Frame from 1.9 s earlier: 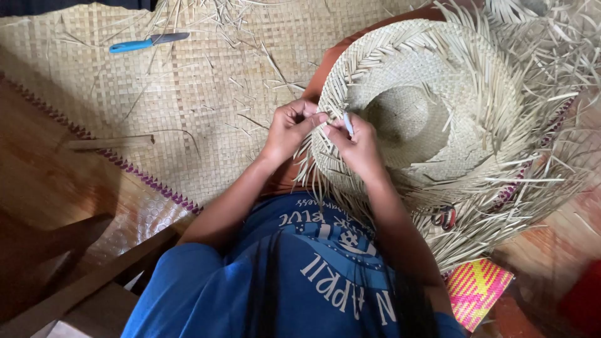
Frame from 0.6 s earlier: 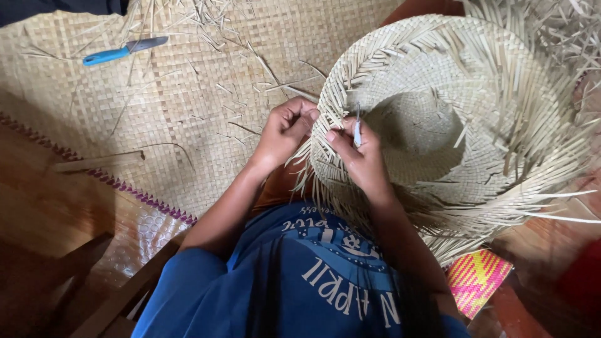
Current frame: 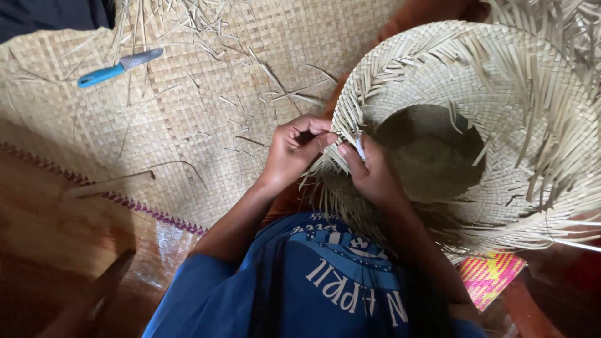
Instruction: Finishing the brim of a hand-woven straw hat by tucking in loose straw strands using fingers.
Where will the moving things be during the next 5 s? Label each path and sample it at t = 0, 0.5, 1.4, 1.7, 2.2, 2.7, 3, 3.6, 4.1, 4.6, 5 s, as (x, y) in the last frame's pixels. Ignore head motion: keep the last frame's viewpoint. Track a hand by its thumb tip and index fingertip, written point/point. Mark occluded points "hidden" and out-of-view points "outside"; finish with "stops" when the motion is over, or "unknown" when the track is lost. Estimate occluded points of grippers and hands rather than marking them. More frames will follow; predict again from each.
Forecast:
woven straw hat: (455, 136) (446, 152) (434, 139) (445, 134) (443, 135) (440, 138) (441, 135) (439, 142) stops
small white pick tool: (361, 149) (357, 154) hidden hidden hidden hidden hidden hidden hidden (345, 147) (343, 150)
left hand: (337, 138)/(336, 129) (338, 122)/(333, 127) (326, 120)/(324, 125) (328, 149)/(332, 126) (333, 146)/(334, 124) (329, 140)/(328, 122) (332, 143)/(329, 119) (327, 143)/(331, 119) (327, 144)/(322, 120) (315, 143)/(325, 137) (320, 145)/(319, 138)
right hand: (336, 145)/(338, 151) (338, 152)/(339, 154) (345, 178)/(324, 156) (355, 175)/(334, 147) (363, 170)/(339, 146) (350, 159)/(335, 142) (355, 161)/(334, 139) (350, 158)/(335, 144) (346, 156)/(333, 144) (345, 152)/(339, 138) (342, 155)/(336, 143)

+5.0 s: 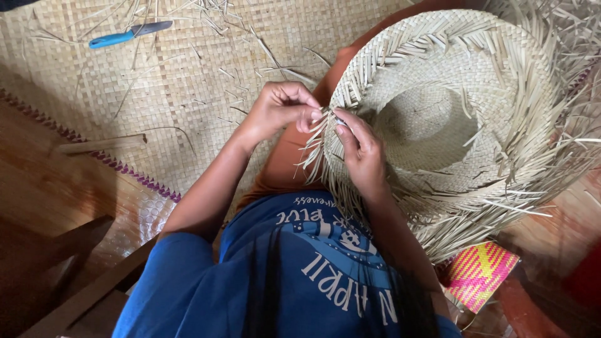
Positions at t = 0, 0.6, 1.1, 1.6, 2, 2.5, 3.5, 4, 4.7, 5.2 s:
left hand: (318, 115)/(317, 108) (326, 114)/(327, 107) (328, 116)/(328, 106) (332, 111)/(322, 110) (329, 115)/(328, 105) (330, 103)/(328, 91) (328, 106)/(327, 101) (327, 108)/(324, 101) (314, 121)/(311, 108) (316, 113)/(315, 108)
right hand: (339, 126)/(334, 113) (339, 128)/(335, 115) (340, 127)/(332, 111) (342, 129)/(326, 113) (341, 130)/(334, 119) (349, 136)/(340, 121) (351, 138)/(336, 122) (347, 136)/(332, 120) (339, 129)/(333, 122) (337, 128)/(332, 121)

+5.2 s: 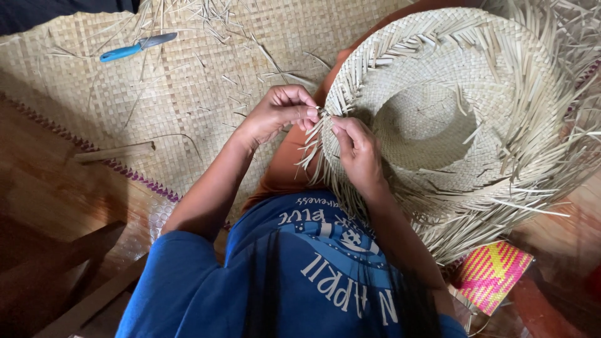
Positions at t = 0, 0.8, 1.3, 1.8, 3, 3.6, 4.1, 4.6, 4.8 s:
left hand: (315, 113)/(314, 108) (319, 112)/(320, 106) (324, 112)/(324, 107) (320, 115)/(322, 107) (326, 118)/(326, 103) (330, 107)/(326, 104) (337, 110)/(331, 107) (337, 110)/(333, 104) (338, 115)/(333, 105)
right hand: (335, 126)/(330, 119) (336, 127)/(332, 120) (337, 126)/(334, 119) (337, 128)/(333, 121) (342, 133)/(331, 120) (360, 152)/(343, 128) (364, 150)/(348, 128) (358, 141)/(340, 123) (358, 142)/(340, 124)

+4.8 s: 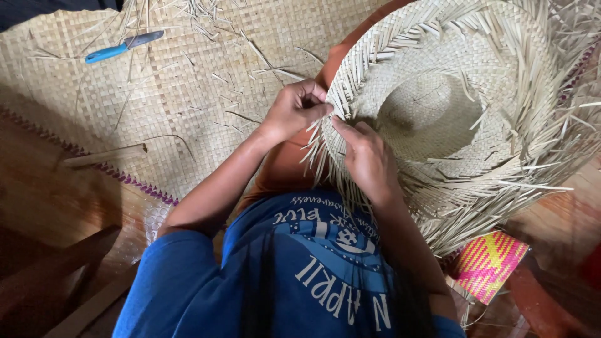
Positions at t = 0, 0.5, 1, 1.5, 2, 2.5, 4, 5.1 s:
left hand: (331, 112)/(326, 102) (327, 110)/(325, 100) (326, 122)/(327, 100) (319, 116)/(328, 103) (319, 113)/(326, 101) (323, 120)/(326, 100) (327, 111)/(332, 101) (329, 112)/(322, 110)
right hand: (353, 139)/(334, 121) (345, 132)/(329, 117) (344, 134)/(328, 113) (352, 132)/(325, 111) (340, 125)/(328, 114) (336, 126)/(333, 113) (337, 126)/(337, 111) (348, 134)/(330, 114)

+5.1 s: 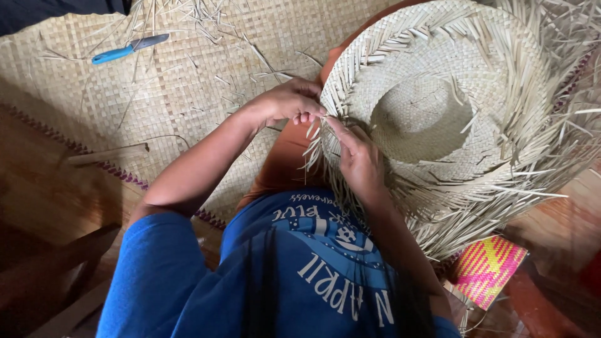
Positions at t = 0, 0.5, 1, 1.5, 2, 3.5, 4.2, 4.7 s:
woven straw hat: (432, 109) (431, 112) (433, 115) (424, 118) (420, 127) (415, 121) (413, 128) (413, 123)
small white pick tool: hidden hidden (361, 152) (368, 111) (373, 112) (346, 128) (357, 120) hidden
left hand: (326, 114)/(318, 112) (328, 113)/(324, 109) (334, 120)/(328, 112) (321, 126)/(322, 117) (316, 122)/(326, 108) (327, 115)/(326, 96) (317, 103)/(319, 97) (317, 120)/(322, 100)
right hand: (344, 136)/(327, 115) (355, 149)/(337, 125) (347, 146)/(357, 131) (349, 109)/(348, 104) (345, 104)/(352, 91) (329, 117)/(338, 116) (339, 105)/(362, 95) (336, 133)/(324, 119)

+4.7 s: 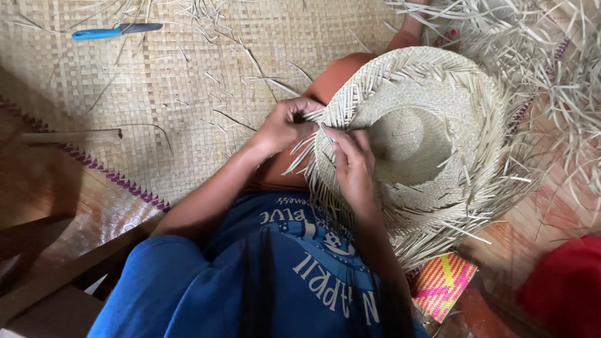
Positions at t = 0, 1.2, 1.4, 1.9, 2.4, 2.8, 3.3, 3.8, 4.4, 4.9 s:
left hand: (322, 130)/(327, 112) (319, 114)/(322, 117) (319, 109)/(319, 113) (320, 110)/(320, 111) (321, 122)/(320, 113) (316, 114)/(316, 113) (320, 115)/(319, 113) (312, 118)/(318, 118) (319, 123)/(322, 117) (319, 113)/(322, 104)
right hand: (336, 144)/(327, 130) (336, 140)/(325, 123) (333, 136)/(324, 121) (333, 134)/(325, 119) (339, 137)/(325, 119) (333, 131)/(323, 124) stops

